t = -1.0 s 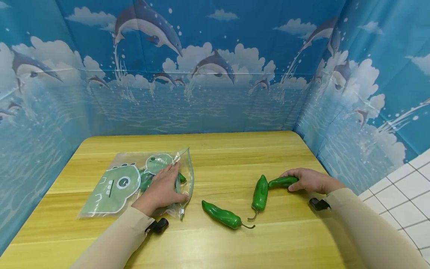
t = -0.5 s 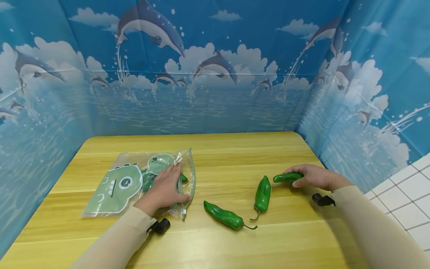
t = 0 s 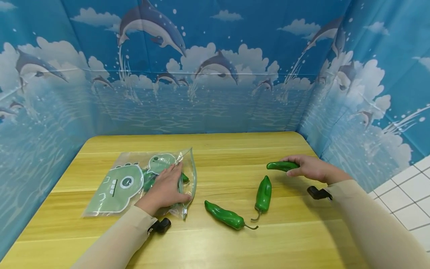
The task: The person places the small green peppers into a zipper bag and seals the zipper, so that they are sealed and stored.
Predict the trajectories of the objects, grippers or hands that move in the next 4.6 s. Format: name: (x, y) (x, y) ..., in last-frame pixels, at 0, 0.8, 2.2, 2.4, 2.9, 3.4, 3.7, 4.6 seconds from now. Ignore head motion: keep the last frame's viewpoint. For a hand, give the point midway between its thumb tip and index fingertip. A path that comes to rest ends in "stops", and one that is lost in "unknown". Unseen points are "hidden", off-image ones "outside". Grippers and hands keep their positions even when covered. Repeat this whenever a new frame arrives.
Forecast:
green pepper: (283, 166) (242, 154) (202, 164) (199, 166) (194, 168) (190, 169) stops
right hand: (289, 168) (251, 156) (215, 164) (211, 165) (206, 167) (199, 169) stops

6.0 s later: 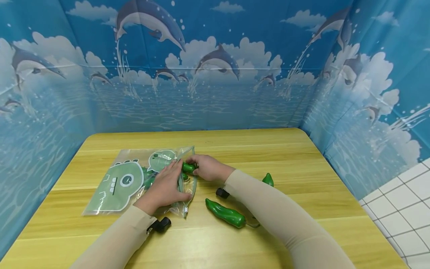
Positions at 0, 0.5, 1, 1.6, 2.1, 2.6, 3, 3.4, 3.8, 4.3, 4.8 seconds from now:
right hand: (196, 168) (201, 167) (199, 167) (200, 166) (196, 166) (196, 168) (196, 167) (194, 166) (194, 166) (210, 160) (227, 160)

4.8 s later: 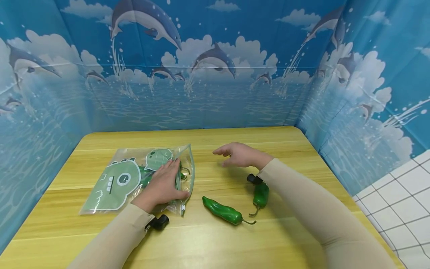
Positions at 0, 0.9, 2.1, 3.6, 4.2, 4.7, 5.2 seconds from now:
right hand: (224, 159) (248, 168) (265, 184) (267, 190) stops

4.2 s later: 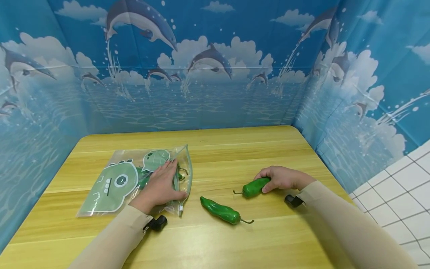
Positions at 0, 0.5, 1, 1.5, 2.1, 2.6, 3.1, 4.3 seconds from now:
green pepper: (256, 188) (256, 187) (255, 186) (255, 186) (255, 181) (232, 168) (213, 166) (196, 172)
right hand: (264, 188) (264, 188) (264, 187) (264, 187) (262, 183) (242, 170) (223, 168) (206, 173)

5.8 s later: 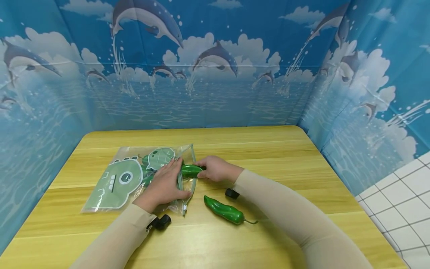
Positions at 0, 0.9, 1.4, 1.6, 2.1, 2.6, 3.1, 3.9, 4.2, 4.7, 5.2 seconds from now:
right hand: (201, 170) (202, 169) (200, 168) (200, 168) (197, 168) (199, 167) (199, 168) (195, 169) stops

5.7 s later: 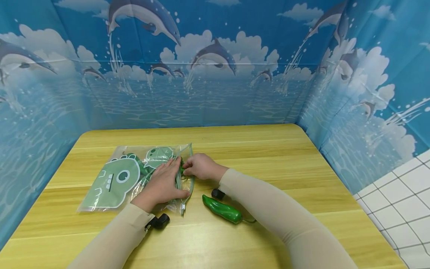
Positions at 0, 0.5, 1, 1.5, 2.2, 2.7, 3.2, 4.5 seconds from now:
right hand: (189, 172) (191, 173) (199, 172) (211, 183) (223, 202) (230, 208) (236, 210) (228, 215)

